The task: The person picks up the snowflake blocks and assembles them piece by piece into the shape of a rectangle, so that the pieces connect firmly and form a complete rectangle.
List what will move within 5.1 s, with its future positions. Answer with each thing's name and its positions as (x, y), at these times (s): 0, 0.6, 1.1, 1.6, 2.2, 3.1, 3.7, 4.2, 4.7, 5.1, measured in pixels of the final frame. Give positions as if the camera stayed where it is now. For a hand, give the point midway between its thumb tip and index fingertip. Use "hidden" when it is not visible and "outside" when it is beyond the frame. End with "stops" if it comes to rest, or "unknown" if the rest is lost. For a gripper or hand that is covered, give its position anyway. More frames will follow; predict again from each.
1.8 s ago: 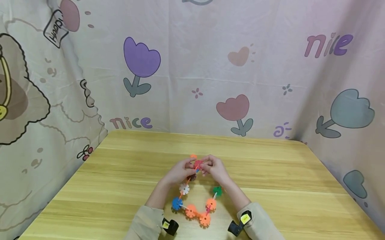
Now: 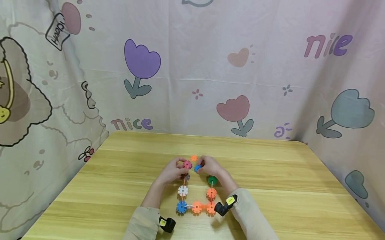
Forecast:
blue snowflake block: (198, 168) (202, 165) (202, 165) (201, 164) (198, 164) (198, 164) (197, 165) (197, 165) (195, 163) (190, 164)
left hand: (184, 167) (184, 166) (186, 165) (188, 165) (187, 165) (189, 165) (190, 166) (191, 166) (187, 165) (184, 165)
right hand: (194, 171) (198, 165) (198, 165) (198, 165) (196, 167) (196, 167) (195, 168) (196, 167) (199, 162) (200, 154)

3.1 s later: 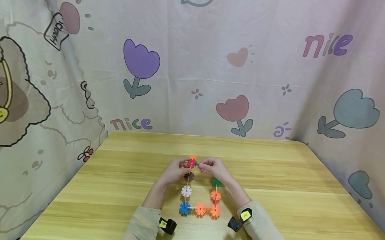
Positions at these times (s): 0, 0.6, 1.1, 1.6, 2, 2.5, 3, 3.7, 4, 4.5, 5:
multicolored snowflake block frame: (200, 191) (200, 192) (200, 193) (198, 191) (193, 191) (189, 190) (189, 190) (190, 190) stops
blue snowflake block: (197, 164) (197, 165) (197, 165) (194, 163) (190, 164) stops
orange snowflake block: (193, 157) (193, 157) (193, 157) (193, 157) (193, 157) (193, 158) (194, 158) (201, 160) (204, 159) (201, 162) (198, 163)
left hand: (188, 165) (189, 166) (191, 166) (187, 165) (183, 165) (178, 165) (178, 165) (178, 166) (178, 165) stops
right hand: (195, 167) (195, 168) (195, 167) (199, 162) (199, 154) (191, 156) (190, 159) (197, 161) (200, 161) (196, 161) (195, 163)

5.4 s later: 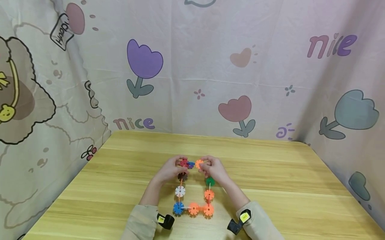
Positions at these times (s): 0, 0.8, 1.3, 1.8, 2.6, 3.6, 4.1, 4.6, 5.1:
multicolored snowflake block frame: (194, 190) (195, 191) (197, 192) (198, 192) (192, 192) (183, 193) (184, 193) (185, 192) (188, 194)
blue snowflake block: (191, 164) (192, 164) (191, 165) (189, 167) (183, 168) (175, 168) (176, 168) (177, 168) (180, 169)
orange snowflake block: (199, 164) (199, 165) (198, 166) (196, 168) (190, 168) (182, 170) (183, 169) (184, 169) (187, 170)
purple snowflake block: (191, 167) (191, 167) (191, 167) (191, 167) (191, 167) (189, 165) (194, 162) (204, 162) (199, 168)
left hand: (183, 165) (184, 165) (185, 167) (188, 169) (184, 169) (175, 170) (176, 169) (177, 170) (180, 170)
right hand: (196, 163) (195, 165) (193, 165) (194, 167) (195, 163) (185, 167) (191, 163) (201, 163) (196, 169)

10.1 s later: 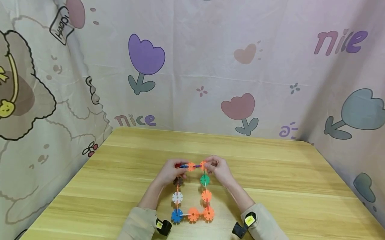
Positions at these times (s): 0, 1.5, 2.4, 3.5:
multicolored snowflake block frame: (192, 191) (191, 185) (190, 180) (206, 172)
blue snowflake block: (184, 166) (181, 163) (176, 158) (186, 171)
orange snowflake block: (191, 167) (188, 162) (183, 157) (188, 164)
purple snowflake block: (198, 166) (194, 161) (189, 155) (189, 158)
left hand: (185, 167) (182, 163) (176, 158) (183, 166)
right hand: (200, 165) (205, 175) (203, 190) (221, 165)

